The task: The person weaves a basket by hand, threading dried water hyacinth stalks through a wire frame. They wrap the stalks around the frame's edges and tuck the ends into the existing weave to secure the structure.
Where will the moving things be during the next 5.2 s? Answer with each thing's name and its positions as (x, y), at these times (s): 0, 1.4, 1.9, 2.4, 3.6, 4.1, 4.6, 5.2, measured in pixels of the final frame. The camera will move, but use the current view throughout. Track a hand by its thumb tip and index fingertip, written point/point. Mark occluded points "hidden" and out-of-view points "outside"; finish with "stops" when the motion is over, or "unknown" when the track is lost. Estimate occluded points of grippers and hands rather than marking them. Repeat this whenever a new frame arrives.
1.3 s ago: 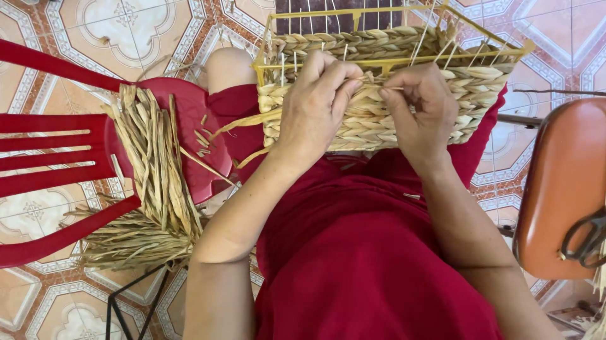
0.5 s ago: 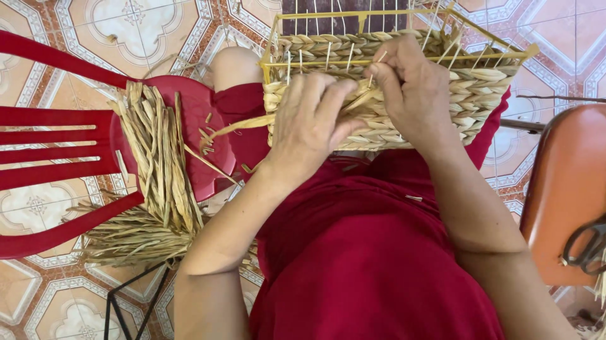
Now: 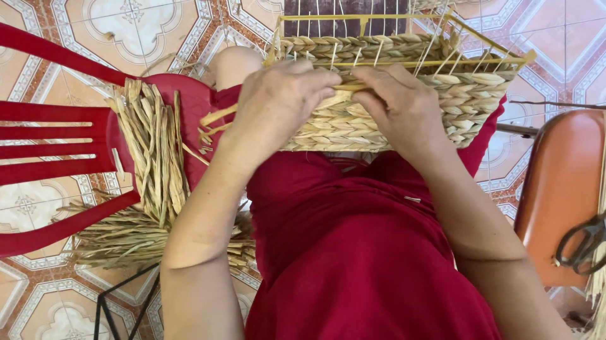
woven basket with yellow wire frame: (390, 85) (386, 85) (390, 84) (389, 84) (389, 85) (384, 83) (367, 87) (357, 93)
dried water hyacinth weaving stalk: (227, 111) (236, 90) (212, 71) (210, 133) (256, 80) (320, 45) (245, 95) (258, 87)
left hand: (333, 90)/(335, 75) (327, 106)/(321, 85) (327, 92)/(314, 76) (342, 110)/(340, 101) (290, 114)/(272, 101) (308, 89)/(308, 85) (266, 92)/(251, 88) (218, 92)/(215, 81)
right hand: (356, 93)/(360, 73) (372, 65)/(372, 60) (343, 76)/(347, 66) (344, 74)/(338, 66) (314, 83)/(315, 69) (323, 74)/(319, 65) (310, 82)/(314, 81) (323, 74)/(328, 69)

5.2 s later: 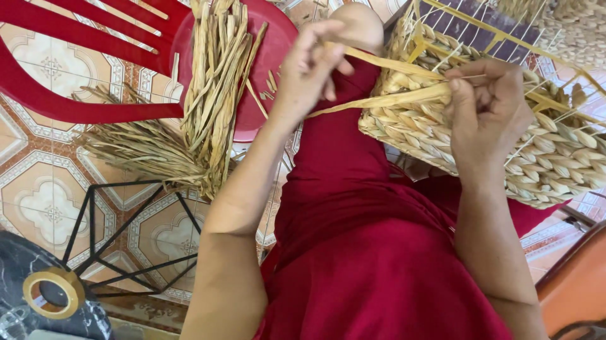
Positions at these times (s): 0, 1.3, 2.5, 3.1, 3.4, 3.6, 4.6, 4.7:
woven basket with yellow wire frame: (488, 113) (489, 102) (526, 109) (533, 109) (537, 110) (539, 110) (536, 102) (538, 104)
long dried water hyacinth stalk: hidden (251, 83) (366, 79) (311, 100) (309, 88) (311, 83) (320, 42) (317, 31)
dried water hyacinth weaving stalk: (383, 62) (382, 63) (400, 69) (357, 62) (355, 53) (353, 57) hidden hidden
left hand: (338, 50)/(340, 37) (245, 53)/(247, 50) (356, 99)/(368, 60) (430, 95)/(437, 77) (438, 81)/(440, 69) (443, 92)/(450, 72) (416, 73)/(429, 56) (421, 69)/(428, 51)
right hand: (462, 79)/(470, 77) (483, 102)/(482, 101) (458, 111)/(472, 110) (458, 84)/(469, 82) (453, 105)/(464, 107) (448, 108)/(459, 110) (465, 77)/(471, 69) (433, 79)/(449, 60)

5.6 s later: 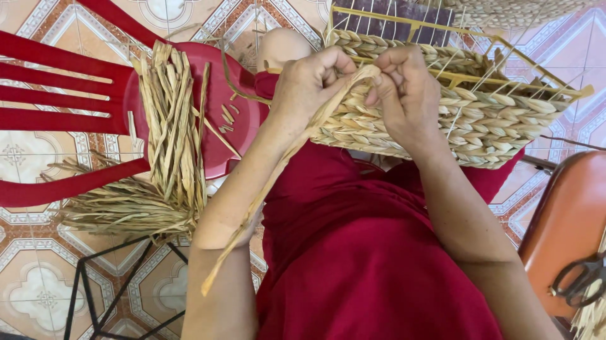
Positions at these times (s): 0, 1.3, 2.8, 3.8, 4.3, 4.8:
woven basket with yellow wire frame: (439, 90) (437, 93) (448, 95) (442, 100) (440, 103) (437, 102)
long dried water hyacinth stalk: (254, 97) (235, 75) (266, 149) (286, 165) (389, 161) (368, 146)
left hand: (355, 81)/(351, 75) (334, 90)/(335, 67) (333, 65)/(343, 58) (319, 67)/(317, 58) (314, 60)/(314, 48) (297, 55)/(296, 46)
right hand: (378, 70)/(382, 65) (369, 64)/(369, 60) (361, 90)/(355, 63) (466, 136)/(462, 129) (470, 142)/(464, 138) (472, 138)/(467, 134)

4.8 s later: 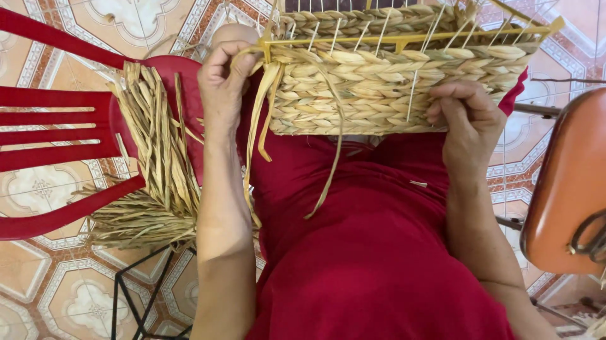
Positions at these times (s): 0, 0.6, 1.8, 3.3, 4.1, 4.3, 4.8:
woven basket with yellow wire frame: (398, 66) (394, 66) (373, 60) (382, 59) (380, 90) (396, 91) (398, 93)
long dried water hyacinth stalk: (340, 127) (208, 52) (178, 75) (169, 77) (363, 134) (378, 153) (441, 117)
left hand: (241, 51)/(240, 42) (165, 44)/(176, 45) (211, 66)/(214, 68) (263, 56)/(251, 56) (307, 89)/(287, 35) (325, 110)/(300, 56) (447, 139)/(445, 111)
right hand: (447, 95)/(439, 92) (449, 95)/(442, 92) (267, 61)/(257, 32) (257, 65)/(265, 45) (493, 94)/(512, 70) (493, 104)/(503, 88) (482, 121)/(498, 102)

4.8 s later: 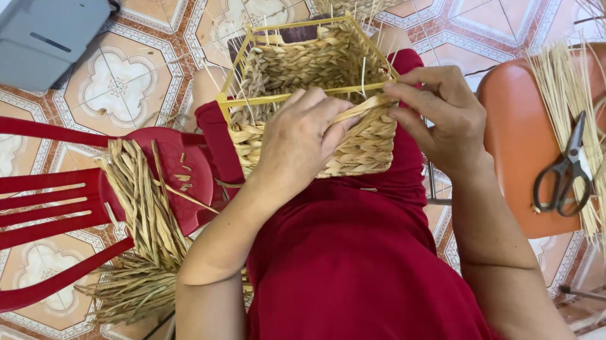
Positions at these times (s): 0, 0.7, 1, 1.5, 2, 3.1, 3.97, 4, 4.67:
long dried water hyacinth stalk: (350, 111) (239, 192) (244, 191) (246, 192) (253, 189) hidden hidden hidden hidden
left hand: (357, 126)/(348, 106) (372, 117)/(370, 112) (364, 129)/(369, 105) (344, 113)/(333, 103) (361, 147)/(362, 94) (349, 130)/(340, 125) (362, 121)/(359, 108) (361, 120)/(360, 105) (363, 119)/(359, 103)
right hand: (388, 107)/(388, 88) (392, 99)/(397, 83) (375, 96)/(374, 89) (374, 97)/(386, 99) (381, 86)/(393, 88) (361, 96)/(365, 91) (381, 25)/(374, 19) (374, 41)/(365, 37) (358, 77)/(346, 78)

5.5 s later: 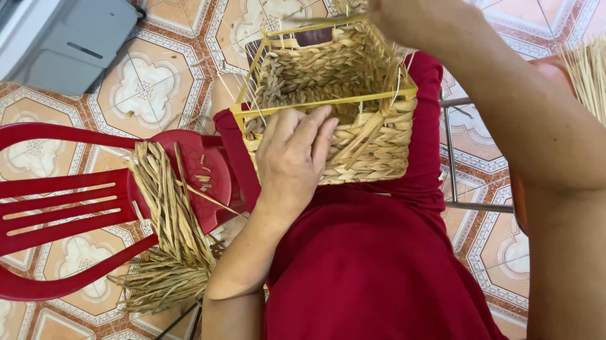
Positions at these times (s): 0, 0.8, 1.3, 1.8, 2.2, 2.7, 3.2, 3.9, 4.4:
broad dried water hyacinth stalk: (327, 20) (261, 144) (260, 122) (445, 91) (446, 94) (450, 95) (452, 98) (452, 100) (375, 196)
left hand: (336, 122)/(327, 107) (168, 182)/(168, 180) (177, 134)/(182, 143) (368, 140)/(344, 127) (351, 116)/(344, 110) (340, 117)/(333, 112) (353, 137)/(335, 138) (345, 116)/(333, 112) (337, 113)/(342, 99)
right hand: (374, 12)/(381, 13) (423, 80)/(413, 45) (365, 112)/(382, 60) (508, 77)/(473, 94) (508, 81)/(475, 101) (509, 82)/(479, 101) (502, 85)/(473, 104) (510, 88)/(479, 107) (392, 230)/(380, 222)

